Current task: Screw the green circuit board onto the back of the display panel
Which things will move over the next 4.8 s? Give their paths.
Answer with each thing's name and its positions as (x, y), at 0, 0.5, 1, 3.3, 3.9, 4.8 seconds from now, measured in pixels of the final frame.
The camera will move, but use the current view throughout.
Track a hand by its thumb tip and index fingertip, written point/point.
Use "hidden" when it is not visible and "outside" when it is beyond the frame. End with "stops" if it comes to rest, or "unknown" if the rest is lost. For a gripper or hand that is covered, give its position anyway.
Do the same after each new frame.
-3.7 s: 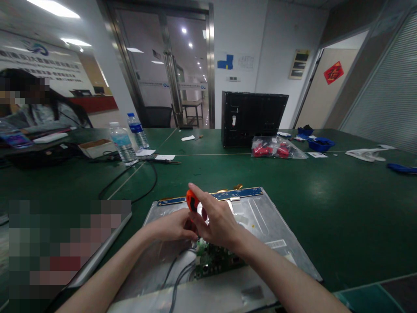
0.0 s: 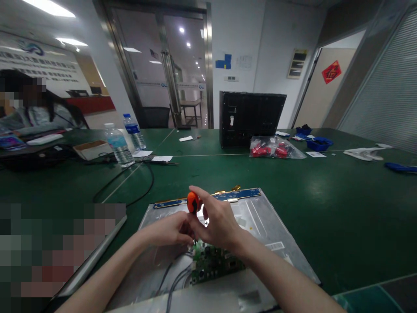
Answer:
right hand: (190, 216)/(189, 188) (186, 215)/(185, 190) (183, 220)/(182, 193) (185, 224)/(181, 194) (186, 222)/(184, 192) (188, 220)/(185, 187)

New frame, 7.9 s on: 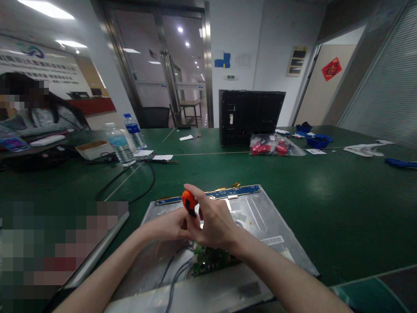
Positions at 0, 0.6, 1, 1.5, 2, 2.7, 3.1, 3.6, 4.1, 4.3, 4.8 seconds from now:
left hand: (193, 238)/(195, 230) (193, 238)/(195, 234) (191, 239)/(193, 232) (192, 239)/(193, 233) (191, 238)/(193, 234) (192, 238)/(191, 235) (192, 239)/(191, 237) (191, 237)/(194, 229) stops

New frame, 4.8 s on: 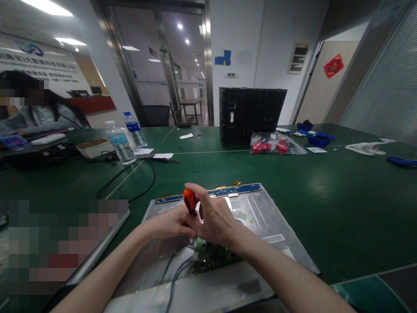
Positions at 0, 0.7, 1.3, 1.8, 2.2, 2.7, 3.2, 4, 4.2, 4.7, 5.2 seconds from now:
left hand: (192, 235)/(195, 224) (192, 236)/(194, 227) (192, 235)/(194, 230) (193, 236)/(191, 233) (193, 236)/(193, 233) (193, 237)/(193, 236) (193, 235)/(196, 229) (191, 236)/(192, 234) (192, 235)/(193, 231) (192, 233)/(193, 233) (193, 234)/(194, 235)

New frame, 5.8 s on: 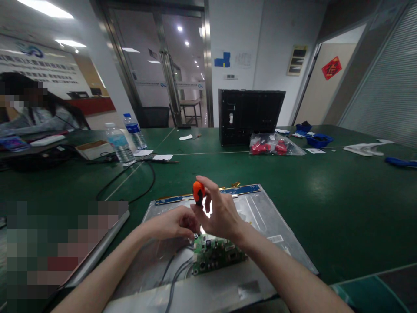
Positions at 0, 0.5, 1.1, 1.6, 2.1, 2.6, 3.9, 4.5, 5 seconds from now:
orange and black screwdriver: (199, 203) (244, 188) (269, 217) (256, 230) (254, 231) (253, 234) (199, 238) stops
left hand: (195, 238)/(196, 235) (194, 209)/(194, 209) (188, 227)/(186, 232) (193, 273)/(196, 273) (193, 277)/(198, 273) (191, 275)/(194, 280) stops
right hand: (196, 206)/(197, 179) (239, 191)/(250, 166) (263, 215)/(277, 196) (250, 228)/(262, 207) (249, 228)/(262, 209) (248, 231)/(261, 211) (195, 244)/(195, 210) (193, 243)/(196, 209) (192, 245)/(194, 210)

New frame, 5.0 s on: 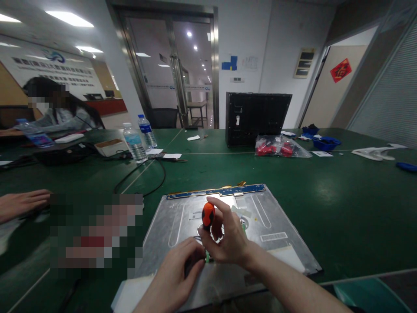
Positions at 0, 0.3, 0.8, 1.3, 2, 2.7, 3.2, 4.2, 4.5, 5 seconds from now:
orange and black screwdriver: (207, 226) (207, 226) (197, 229) (203, 226) (204, 228) (201, 227) stops
right hand: (202, 233)/(206, 200) (202, 234)/(206, 201) (196, 238)/(187, 209) (196, 236)/(197, 203) (200, 234)/(199, 203) (199, 237)/(198, 203) (193, 243)/(197, 206) (196, 239)/(197, 205) (196, 243)/(197, 206) (199, 239)/(198, 205)

